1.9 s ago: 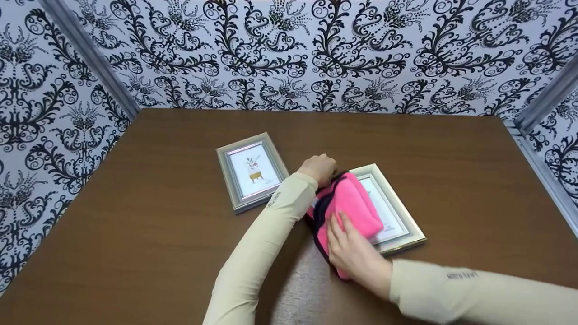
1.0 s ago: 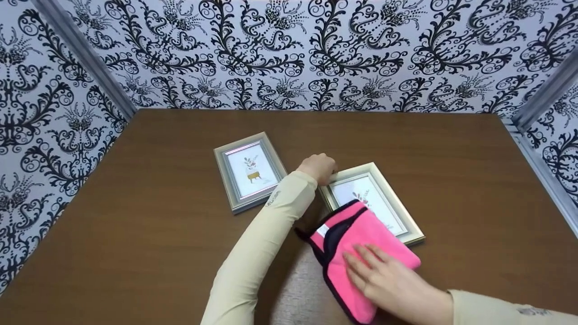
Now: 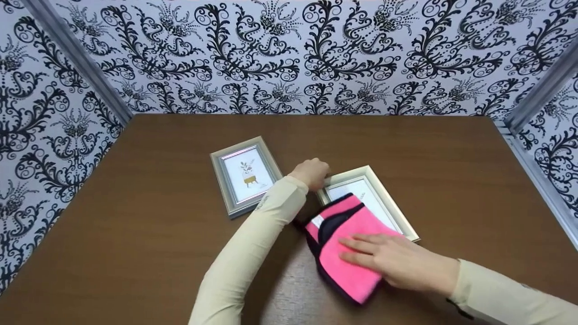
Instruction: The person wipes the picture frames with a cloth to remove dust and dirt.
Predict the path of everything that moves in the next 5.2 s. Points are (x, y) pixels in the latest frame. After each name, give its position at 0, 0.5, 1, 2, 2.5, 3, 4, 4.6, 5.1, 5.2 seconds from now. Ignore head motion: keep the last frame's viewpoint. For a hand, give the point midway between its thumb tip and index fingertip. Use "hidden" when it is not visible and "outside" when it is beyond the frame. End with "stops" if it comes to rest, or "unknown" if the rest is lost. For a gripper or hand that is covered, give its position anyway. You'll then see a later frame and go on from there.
pink cloth with black trim: (350, 246) (355, 230) (335, 201) (328, 186) (334, 198) (336, 188) (331, 189) (333, 177) (340, 185) (347, 178)
cream picture frame: (369, 207) (363, 199) (359, 206) (363, 207) (362, 206) (368, 216) (367, 218) (367, 219) (367, 217) (368, 215)
left hand: (324, 183) (311, 196) (350, 260) (365, 253) (363, 252) (361, 261) (362, 262) (362, 260) (356, 260) (355, 256)
right hand: (360, 259) (365, 242) (344, 214) (330, 196) (336, 210) (339, 201) (325, 201) (326, 188) (353, 189) (362, 178)

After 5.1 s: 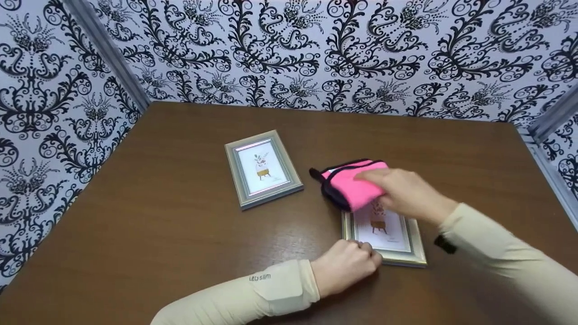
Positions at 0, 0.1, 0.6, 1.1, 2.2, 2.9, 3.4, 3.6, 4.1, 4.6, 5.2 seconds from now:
pink cloth with black trim: (354, 183) (362, 177) (437, 155) (450, 144) (444, 151) (440, 150) (413, 143) (394, 144) (321, 154) (320, 168) (295, 174)
cream picture frame: (381, 218) (382, 215) (381, 191) (388, 163) (390, 158) stops
gray-beige picture frame: (263, 169) (263, 169) (263, 169) (263, 169) (263, 169) (265, 169) (297, 194) (312, 207) (327, 220) stops
left hand: (366, 260) (365, 256) (371, 226) (384, 195) (260, 200) (252, 208) (280, 234) (293, 249) (308, 266) (303, 258) (305, 264)
right hand: (368, 189) (377, 178) (449, 149) (468, 138) (462, 147) (457, 145) (427, 138) (406, 138) (337, 156) (324, 181) (303, 183)

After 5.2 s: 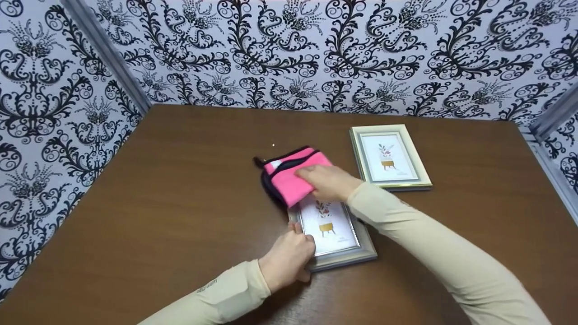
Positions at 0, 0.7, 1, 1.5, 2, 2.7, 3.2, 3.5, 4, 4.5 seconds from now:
pink cloth with black trim: (295, 175) (310, 172) (287, 179) (326, 167) (318, 173) (319, 177) (329, 181) (291, 192) (323, 187) (322, 187)
right hand: (304, 184) (311, 185) (290, 189) (330, 179) (316, 182) (323, 188) (325, 192) (296, 204) (327, 199) (319, 202)

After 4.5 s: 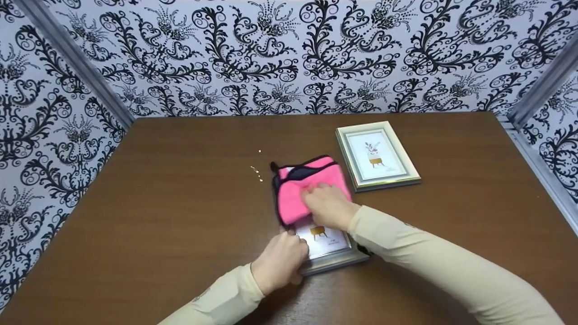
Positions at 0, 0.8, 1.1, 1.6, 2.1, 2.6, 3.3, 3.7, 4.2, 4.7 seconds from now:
pink cloth with black trim: (310, 190) (327, 188) (333, 187) (348, 233) (339, 210) (336, 192) (354, 234) (358, 221) (349, 182) (359, 231)
right hand: (307, 205) (332, 198) (343, 196) (363, 244) (353, 219) (345, 204) (366, 260) (361, 240) (351, 197) (364, 254)

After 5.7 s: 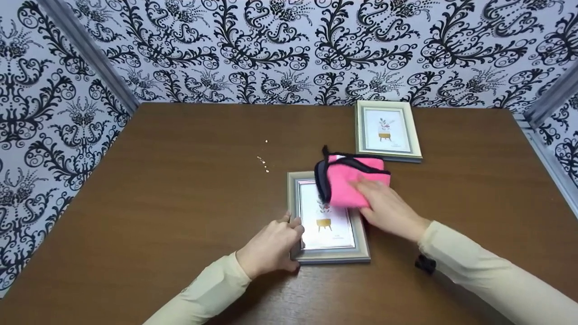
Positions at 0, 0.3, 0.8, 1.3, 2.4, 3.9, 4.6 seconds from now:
pink cloth with black trim: (352, 179) (355, 210) (369, 225) (353, 192) (356, 195) (339, 205) (378, 207)
gray-beige picture frame: (326, 217) (330, 217) (348, 223) stops
left hand: (298, 254) (303, 256) (320, 261) (321, 264) stops
right hand: (356, 195) (366, 228) (386, 238) (347, 206) (352, 211) (340, 224) (374, 226)

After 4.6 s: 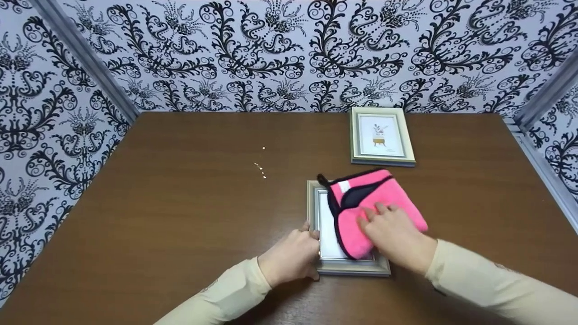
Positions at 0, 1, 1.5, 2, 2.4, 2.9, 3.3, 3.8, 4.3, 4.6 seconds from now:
pink cloth with black trim: (373, 210) (372, 217) (339, 222) (368, 237) (350, 240) (345, 252) (368, 250) (332, 257) (357, 263) (331, 264)
left hand: (320, 270) (317, 184) (316, 183) (317, 185) stops
right hand: (369, 229) (368, 238) (343, 242) (370, 257) (347, 262) (356, 271) (367, 271) (342, 276) (364, 282) (327, 284)

